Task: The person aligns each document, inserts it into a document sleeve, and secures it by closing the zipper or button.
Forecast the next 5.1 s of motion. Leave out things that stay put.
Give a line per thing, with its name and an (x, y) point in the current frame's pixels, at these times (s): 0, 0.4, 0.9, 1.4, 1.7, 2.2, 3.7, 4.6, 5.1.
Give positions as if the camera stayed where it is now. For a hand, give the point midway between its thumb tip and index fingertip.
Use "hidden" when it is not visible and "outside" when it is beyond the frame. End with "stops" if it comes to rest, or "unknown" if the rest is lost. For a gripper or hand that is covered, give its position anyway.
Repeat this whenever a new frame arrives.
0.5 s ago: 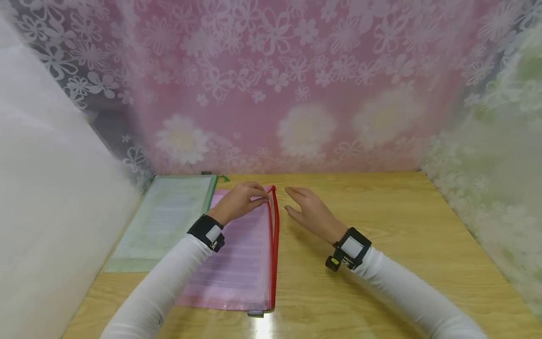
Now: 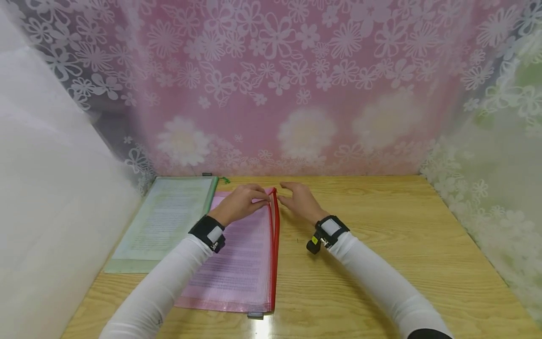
left hand: (273, 204) (274, 204) (274, 204) (273, 207) (275, 208) (265, 194) (278, 193) (276, 186) (277, 184)

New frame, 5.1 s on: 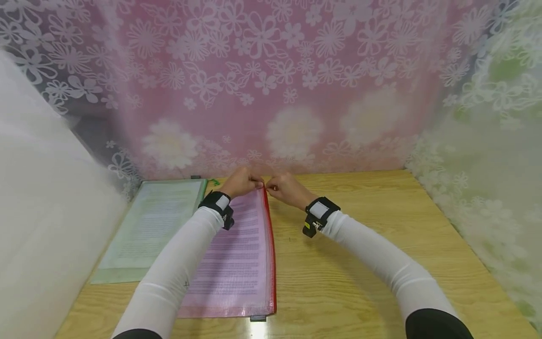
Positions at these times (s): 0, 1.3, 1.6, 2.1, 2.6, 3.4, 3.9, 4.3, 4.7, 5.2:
right hand: (270, 190) (271, 204) (271, 205) (273, 212) (275, 219) (279, 229) (281, 232) (281, 234) (283, 238) (285, 244)

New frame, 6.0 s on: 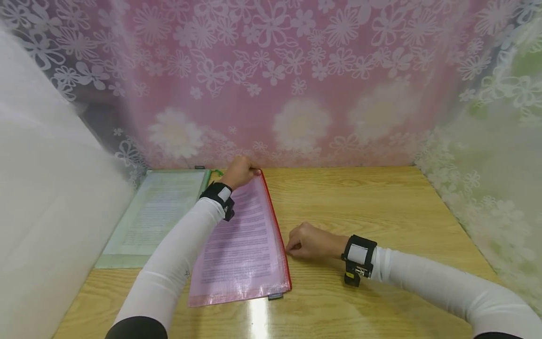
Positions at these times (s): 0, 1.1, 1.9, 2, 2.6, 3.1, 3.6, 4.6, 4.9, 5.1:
left hand: (265, 171) (264, 170) (263, 168) (263, 168) (264, 166) (268, 170) (272, 174) (217, 220) (209, 239) (206, 251)
right hand: (291, 252) (291, 264) (291, 278) (292, 280) (297, 287) (300, 286) (294, 285) (298, 257) (300, 257) (300, 262)

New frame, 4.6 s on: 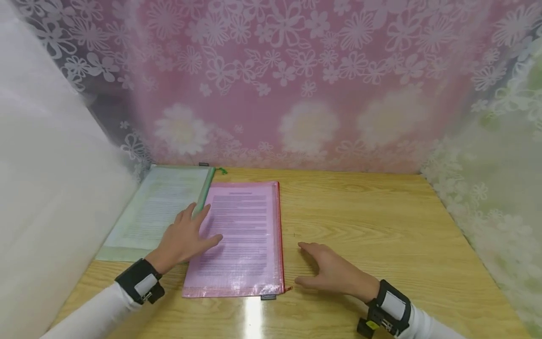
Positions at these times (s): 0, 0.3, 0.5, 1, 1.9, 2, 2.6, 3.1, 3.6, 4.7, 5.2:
pink document sleeve with red zipper: (240, 235) (240, 235) (240, 235) (240, 235) (249, 237) (255, 236) (292, 238) (328, 237) (356, 234) (395, 226) (397, 220)
left hand: (219, 219) (211, 238) (208, 250) (199, 272) (208, 276) (213, 276) (252, 276) (292, 273) (323, 269) (363, 255) (369, 249)
right hand: (300, 261) (302, 261) (303, 265) (293, 267) (295, 272) (299, 273) (340, 277) (381, 274) (412, 272) unknown

